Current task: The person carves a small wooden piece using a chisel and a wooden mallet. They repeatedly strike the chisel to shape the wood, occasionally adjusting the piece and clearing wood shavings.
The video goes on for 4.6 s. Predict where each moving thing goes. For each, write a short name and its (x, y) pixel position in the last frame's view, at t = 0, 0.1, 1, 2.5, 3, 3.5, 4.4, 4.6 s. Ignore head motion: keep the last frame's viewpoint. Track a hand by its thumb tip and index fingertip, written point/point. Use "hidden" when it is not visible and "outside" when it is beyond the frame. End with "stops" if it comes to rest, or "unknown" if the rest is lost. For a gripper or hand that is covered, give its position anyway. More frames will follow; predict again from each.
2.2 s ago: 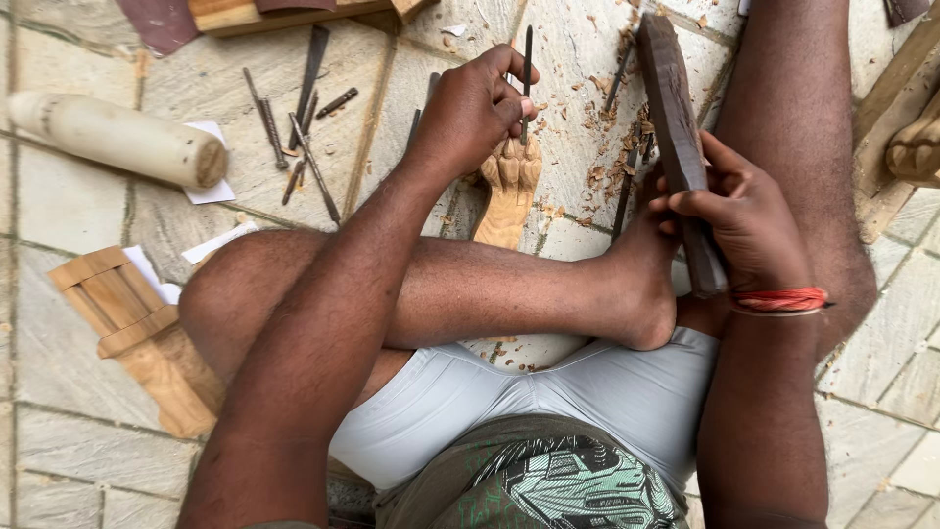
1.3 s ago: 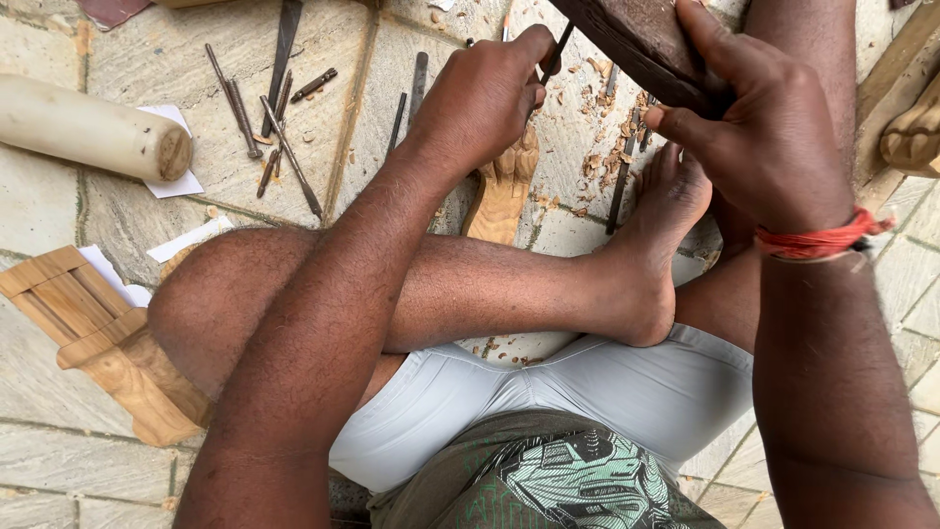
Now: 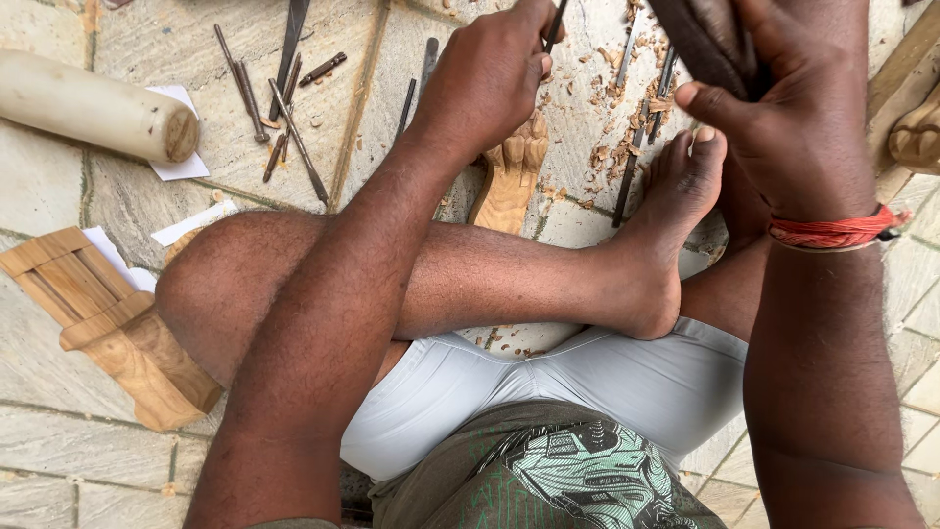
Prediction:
dark wooden mallet block: (712, 44) (700, 43) (693, 36) (724, 52) (701, 42) (710, 23) (690, 40) (701, 40)
thin narrow steel chisel: (554, 29) (547, 31) (545, 39) (530, 55) (522, 58) (524, 57) (534, 58) (536, 48)
left hand: (547, 54)/(543, 24) (543, 61)/(538, 42) (542, 68)/(531, 42) (537, 58)/(536, 43) (520, 62)/(514, 45) (529, 67)/(518, 39) (535, 74)/(524, 51) (534, 73)/(525, 52)
right hand: (676, 103)/outside (670, 108)/outside (682, 96)/(704, 48) (697, 114)/(734, 8) (666, 86)/(689, 38) (664, 53)/(676, 26) (671, 85)/(689, 51) (677, 84)/(707, 50)

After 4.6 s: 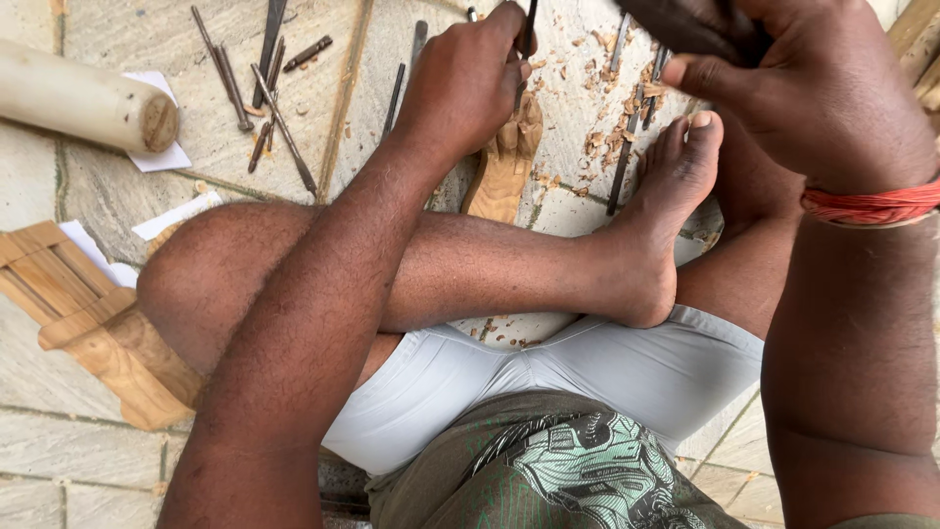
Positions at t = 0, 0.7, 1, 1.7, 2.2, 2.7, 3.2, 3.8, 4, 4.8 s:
dark wooden mallet block: (698, 26) (669, 49) (687, 55) (667, 45) (734, 80) (708, 135) (717, 118) (670, 126) (697, 121) (699, 119)
thin narrow steel chisel: (527, 37) (537, 41) (513, 45) (533, 36) (542, 71) (507, 70) (499, 56) (490, 40) (487, 35) (484, 71)
left hand: (526, 64)/(515, 41) (530, 85)/(518, 72) (509, 65)/(495, 29) (523, 69)/(511, 48) (543, 84)/(540, 68) (520, 91)/(501, 71) (523, 114)/(519, 96) (504, 106)/(494, 88) (501, 66)/(481, 58) (508, 81)/(504, 78)
right hand: (673, 74)/(705, 37) (679, 125)/(724, 5) (667, 122)/outside (678, 126)/(696, 33) (698, 122)/outside (696, 184)/(727, 115) (672, 197)/(772, 126) (651, 219)/(736, 159) (668, 214)/(745, 143) (666, 200)/(739, 130)

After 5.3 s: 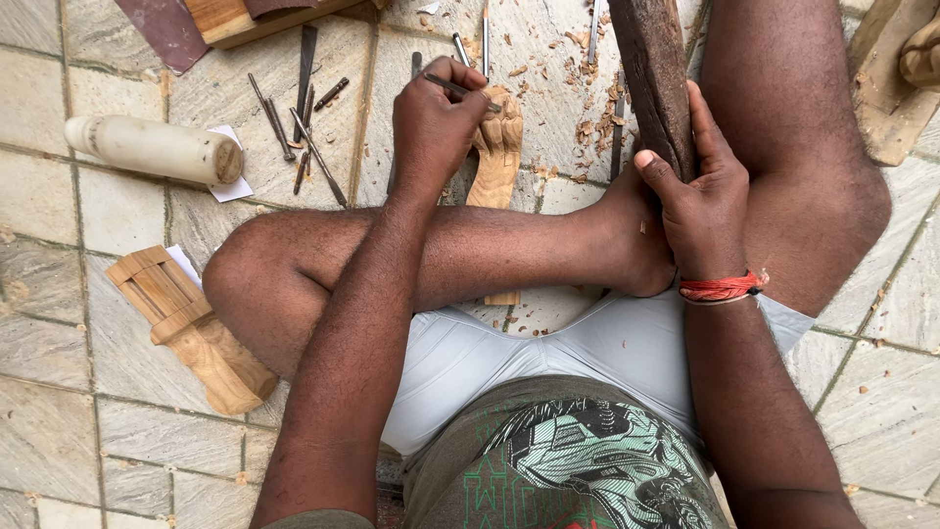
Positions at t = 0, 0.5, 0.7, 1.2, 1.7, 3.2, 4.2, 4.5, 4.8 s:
dark wooden mallet block: (654, 81) (651, 85) (650, 86) (668, 72) (663, 70) (649, 37) (642, 52) (647, 56) (645, 67)
thin narrow steel chisel: (460, 93) (464, 89) (467, 86) hidden hidden (373, 116) stops
wide flat steel chisel: (416, 66) (416, 66) (416, 66) (416, 66) (416, 66) (439, 76) (409, 71) (421, 63) (434, 63)
left hand: (476, 96)/(476, 88) (480, 88)/(475, 85) (482, 91)/(485, 79) (398, 124)/(393, 131) (435, 128)/(404, 119) (448, 97)/(441, 99) (462, 57)/(451, 49) (474, 68)/(475, 65) (483, 74)/(483, 65)

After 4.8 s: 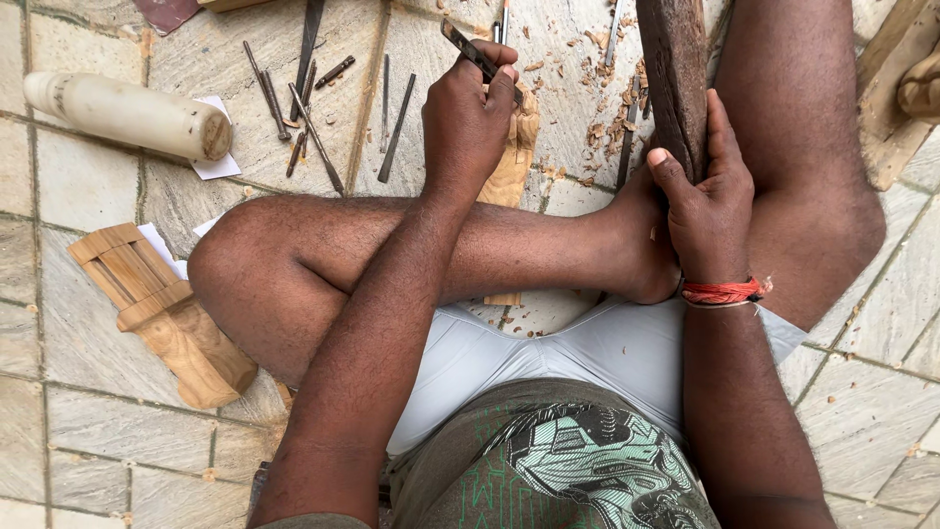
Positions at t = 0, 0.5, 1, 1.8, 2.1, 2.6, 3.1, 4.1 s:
dark wooden mallet block: (674, 81) (672, 98) (619, 62) (681, 84) (643, 73) (624, 89) (657, 84) (687, 83)
wide flat steel chisel: (479, 57) (497, 56) (500, 57) (504, 58) (514, 80) (519, 82) (524, 84) (510, 68)
left hand: (509, 72)/(510, 62) (515, 77)/(522, 67) (514, 94)/(512, 93) (511, 84)/(518, 80) (511, 94)/(512, 86) (514, 106)/(507, 104) (516, 101)/(512, 78) (521, 82)/(517, 86)
right hand: (654, 153)/(711, 91) (649, 156)/(710, 79) (644, 136)/(668, 31) (666, 151)/(712, 48) (656, 154)/(696, 42) (628, 156)/(649, 62) (663, 158)/(703, 56) (676, 149)/(717, 54)

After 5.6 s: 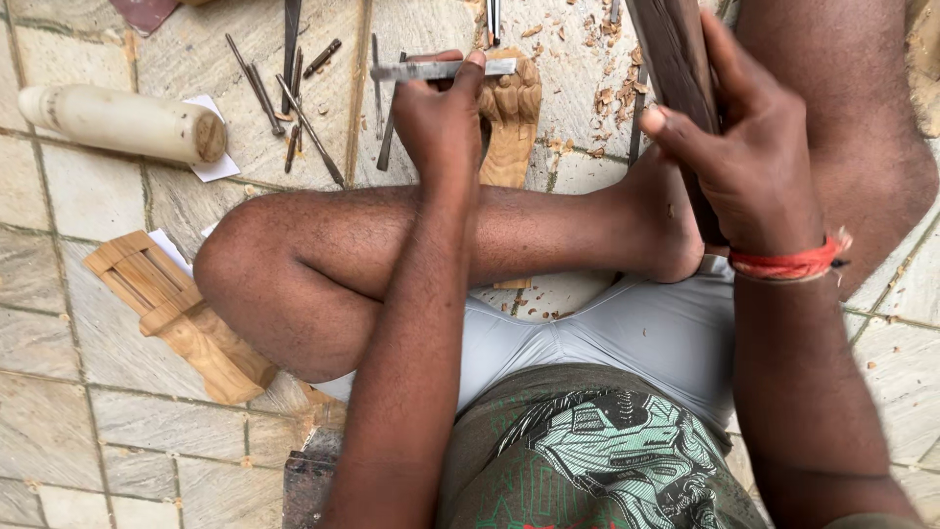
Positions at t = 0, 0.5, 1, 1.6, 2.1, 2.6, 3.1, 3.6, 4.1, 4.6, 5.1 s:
dark wooden mallet block: (679, 88) (565, 74) (430, 58) (713, 101) (722, 100) (708, 102) (719, 96) (689, 115) (711, 79) (656, 27) (705, 12)
wide flat steel chisel: (444, 69) (451, 82) hidden hidden (415, 64) stops
dark chisel with flared tip: (389, 125) (389, 125) (389, 125) (389, 125) (389, 125) (368, 106) (373, 109) (469, 82) (496, 34) stops
left hand: (476, 65)/(465, 66) (482, 70)/(471, 84) (499, 73)/(490, 74) (405, 105)/(393, 95) (387, 138)/(364, 138) (374, 127)/(359, 129) (400, 100)/(379, 115) (482, 65)/(478, 19) (526, 37)/(535, 19) (530, 46)/(536, 29) (530, 47)/(534, 37)

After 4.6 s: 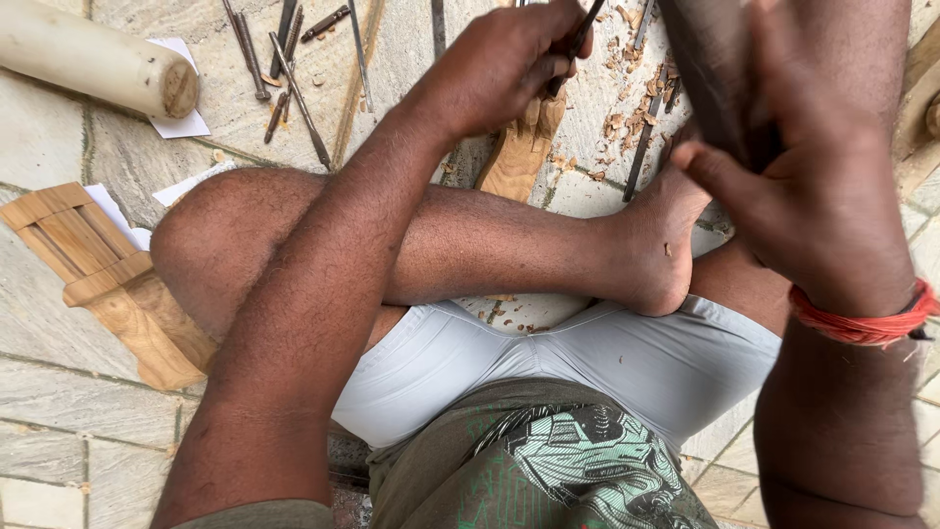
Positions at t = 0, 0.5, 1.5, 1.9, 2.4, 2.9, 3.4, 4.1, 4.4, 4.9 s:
dark wooden mallet block: (723, 73) (773, 71) (776, 103) (767, 110) (731, 94) (744, 100) (744, 118) (746, 134) (756, 129) (755, 122)
dark chisel with flared tip: (577, 41) (583, 41) (593, 30) (602, 33) (649, 46) (688, 55) (687, 58) (486, 118) (494, 125) (498, 41)
left hand: (571, 59)/(582, 44) (571, 60)/(579, 51) (557, 49)/(557, 18) (559, 53)/(554, 28) (565, 60)/(553, 32) (569, 71)/(569, 31) (554, 45)/(544, 42) (404, 104)/(387, 92) (424, 95)/(413, 95) (436, 68)/(425, 57)
right hand: (690, 160)/(771, 11) (720, 138)/(784, 26) (733, 180)/(827, 67) (728, 173)/(821, 64) (731, 166)/(780, 72) (724, 169)/(774, 82) (716, 175)/(789, 75) (704, 179)/(760, 99) (709, 175)/(759, 104) (712, 173)/(757, 102)

